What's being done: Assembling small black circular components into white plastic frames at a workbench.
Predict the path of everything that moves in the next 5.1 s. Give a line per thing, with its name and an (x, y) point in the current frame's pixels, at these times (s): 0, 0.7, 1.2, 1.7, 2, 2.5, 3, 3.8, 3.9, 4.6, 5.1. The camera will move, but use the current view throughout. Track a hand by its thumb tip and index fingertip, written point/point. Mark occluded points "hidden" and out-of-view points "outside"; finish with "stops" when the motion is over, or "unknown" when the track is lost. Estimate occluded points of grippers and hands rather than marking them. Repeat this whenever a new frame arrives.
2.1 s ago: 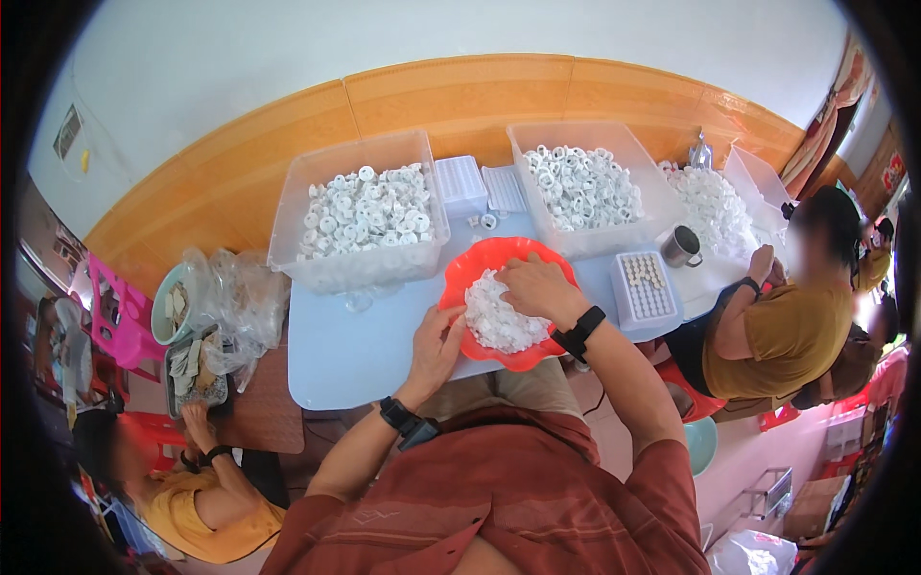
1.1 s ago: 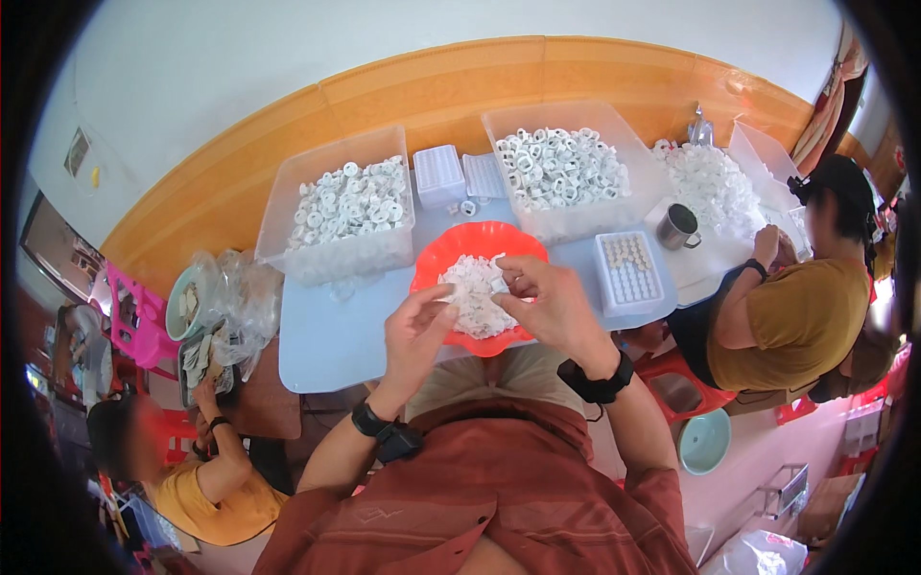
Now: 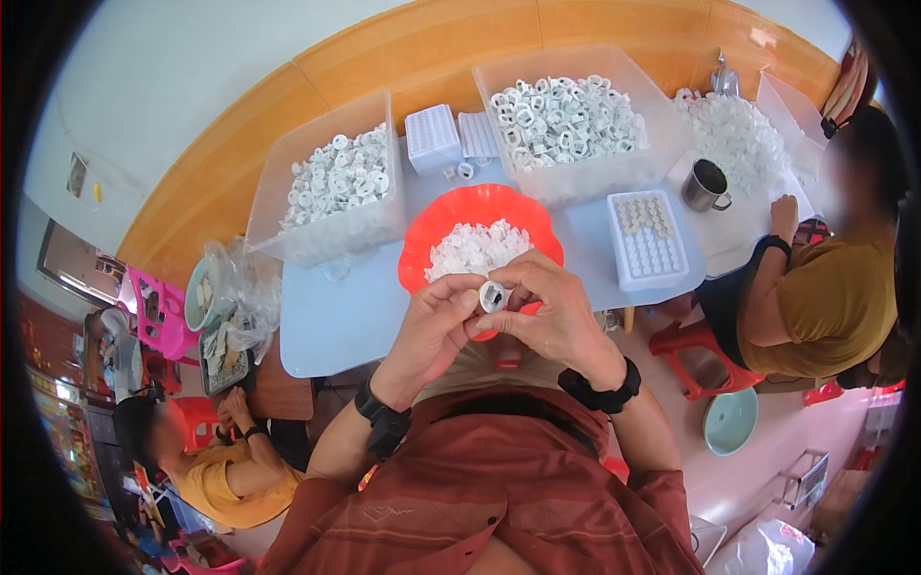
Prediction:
small metal button cell: hidden hidden hidden hidden hidden hidden hidden (658, 228) (657, 228) (574, 290) (500, 305)
left hand: (468, 295)/(483, 281) (479, 303)/(490, 285) (476, 317)/(482, 293) (476, 309)/(480, 292) (476, 312)/(479, 287) (477, 314)/(484, 289) (481, 315)/(487, 290) (480, 313)/(485, 288) (477, 313)/(483, 289) (474, 308)/(481, 283) (480, 320)/(487, 291)
right hand: (487, 325)/(494, 283) (493, 331)/(497, 286) (491, 329)/(495, 283) (508, 319)/(480, 285) (512, 315)/(483, 276) (493, 328)/(488, 274) (498, 325)/(488, 279) (666, 242)/(668, 232) (666, 241)/(667, 233) (581, 302)/(580, 290) (512, 315)/(506, 301)

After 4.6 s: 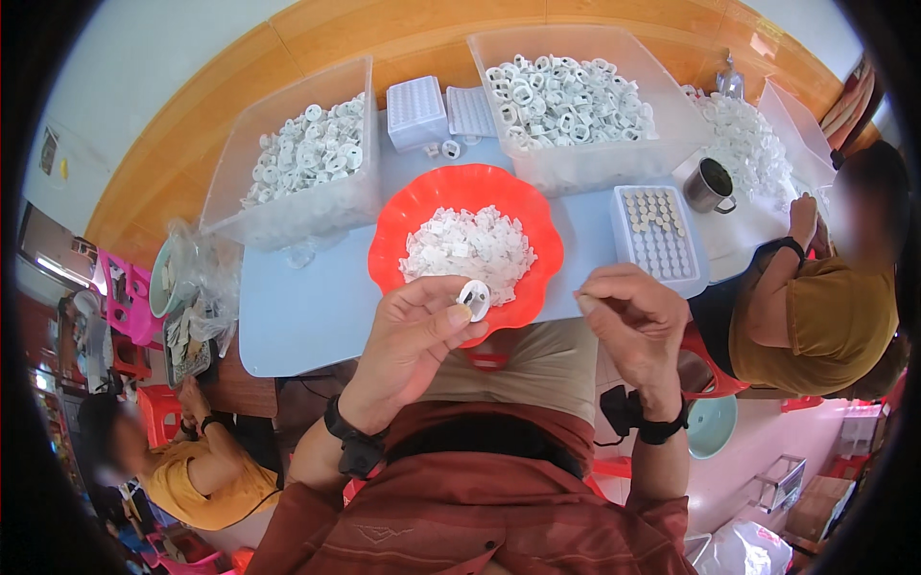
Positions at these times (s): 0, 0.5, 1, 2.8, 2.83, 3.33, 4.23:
round white plastic frame: (473, 300) (478, 308) (486, 316) (495, 327) (495, 327) (494, 322) (493, 330)
small metal button cell: (580, 295) (493, 309) (495, 319) hidden hidden hidden hidden
small metal button cell: hidden hidden hidden (676, 227) (676, 227) (677, 270) (505, 328)
left hand: (460, 312)/(469, 281) (467, 326)/(476, 291) (485, 342)/(488, 302) (483, 341)/(491, 309) (483, 341)/(491, 309) (484, 335)/(492, 306) (485, 345)/(493, 313)
right hand: (586, 309)/(587, 294) (506, 321)/(500, 306) (508, 328)/(506, 316) (687, 235)/(686, 230) (687, 235)/(687, 231) (685, 266)/(687, 260) (519, 340)/(518, 327)

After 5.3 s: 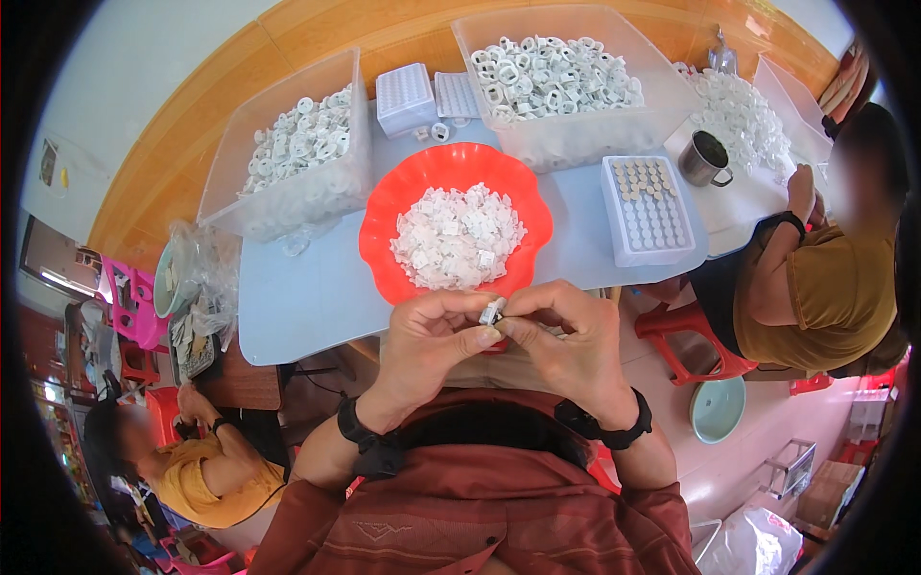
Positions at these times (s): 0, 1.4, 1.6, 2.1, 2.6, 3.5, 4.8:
round white plastic frame: (492, 312) (499, 337) (499, 338) (491, 332) (463, 311) (430, 306) hidden
left hand: (489, 335)/(493, 299) (496, 358)/(505, 325) (498, 360)/(505, 329) (496, 354)/(498, 322) (463, 329)/(466, 299) (423, 318)/(429, 291) unknown
right hand: (506, 320)/(509, 313) (510, 345)/(508, 320) (512, 344)/(512, 322) (510, 342)/(509, 316) (496, 300)/(495, 285) (492, 248)/(487, 244) (456, 283)/(448, 271)

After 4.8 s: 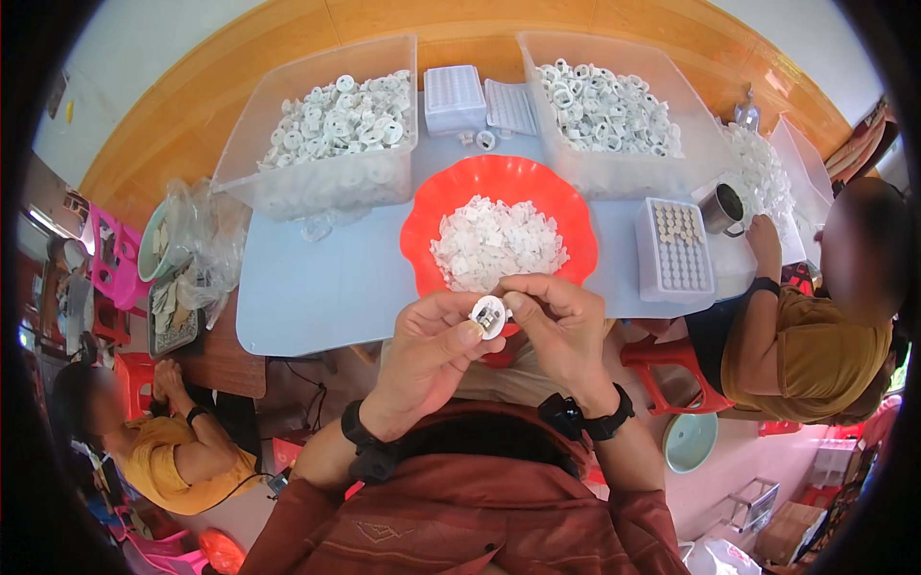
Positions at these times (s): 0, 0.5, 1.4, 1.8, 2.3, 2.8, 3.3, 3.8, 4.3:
round white plastic frame: hidden (472, 288) (449, 308) (450, 308) (453, 308) (456, 310) (462, 315) (470, 321) (479, 328)
small flat white plastic cover: hidden hidden (503, 277) (518, 265) (521, 255) (530, 255) (535, 267) (504, 310) (489, 327)
right hand: (510, 299)/(502, 286) (537, 293)/(537, 274) (511, 291)/(509, 269) (524, 270)/(516, 264) (520, 264)/(522, 251) (529, 256)/(536, 254) (529, 279)/(524, 256) (513, 319)/(508, 299) (498, 333)/(490, 313)

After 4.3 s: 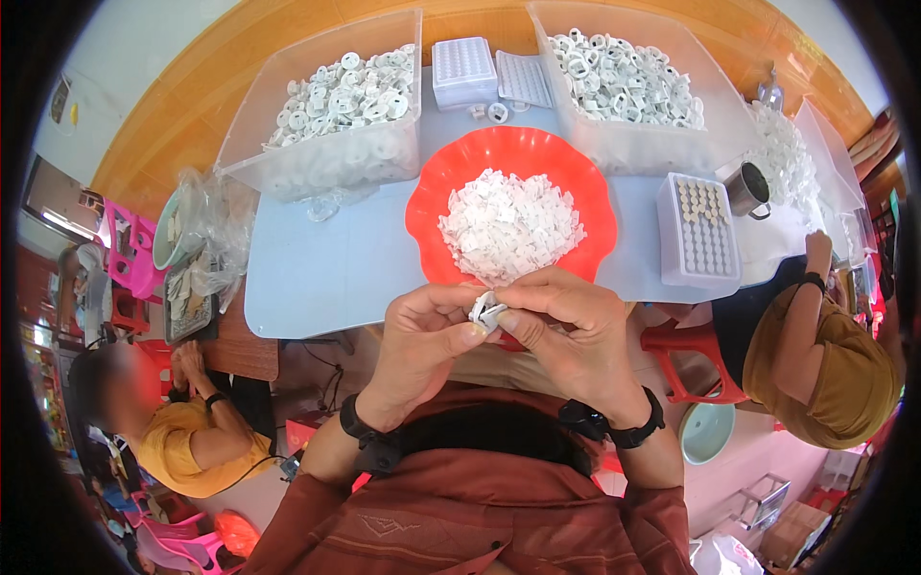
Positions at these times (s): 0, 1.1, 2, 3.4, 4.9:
round white plastic frame: (485, 312) (508, 345) (533, 340) hidden hidden
small flat white plastic cover: (495, 310) (514, 340) (536, 340) hidden hidden
left hand: (477, 329)/(482, 291) (500, 364)/(509, 322) (512, 361)/(525, 324) (279, 115)/(289, 106) (428, 260)/(408, 221)
right hand: (505, 318)/(496, 295) (518, 344)/(522, 322) (547, 348)/(553, 332) (581, 340)/(585, 317) (660, 371)/(663, 363)

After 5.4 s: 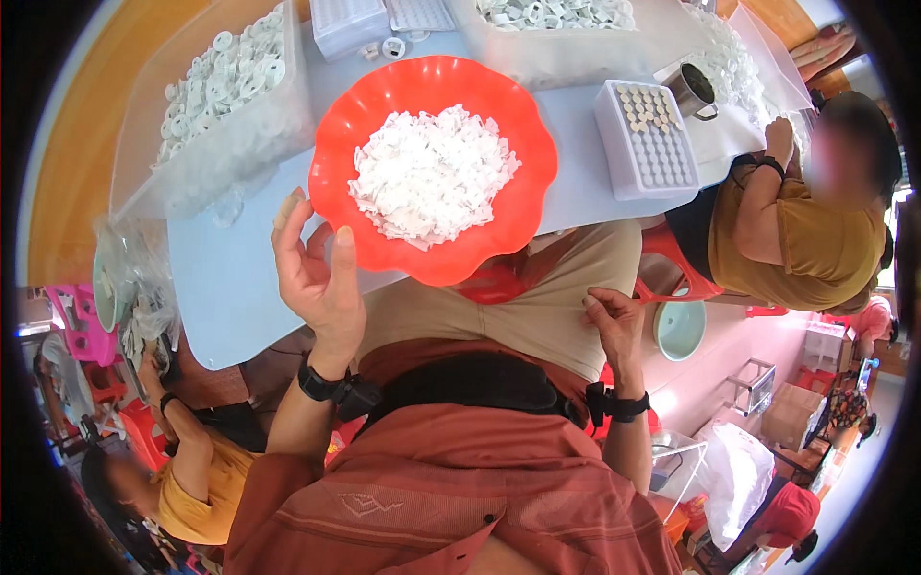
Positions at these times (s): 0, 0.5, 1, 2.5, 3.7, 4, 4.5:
left hand: (343, 232)/(308, 199) (340, 233)/(301, 197) (340, 230)/(303, 195) (319, 238)/(285, 205) stops

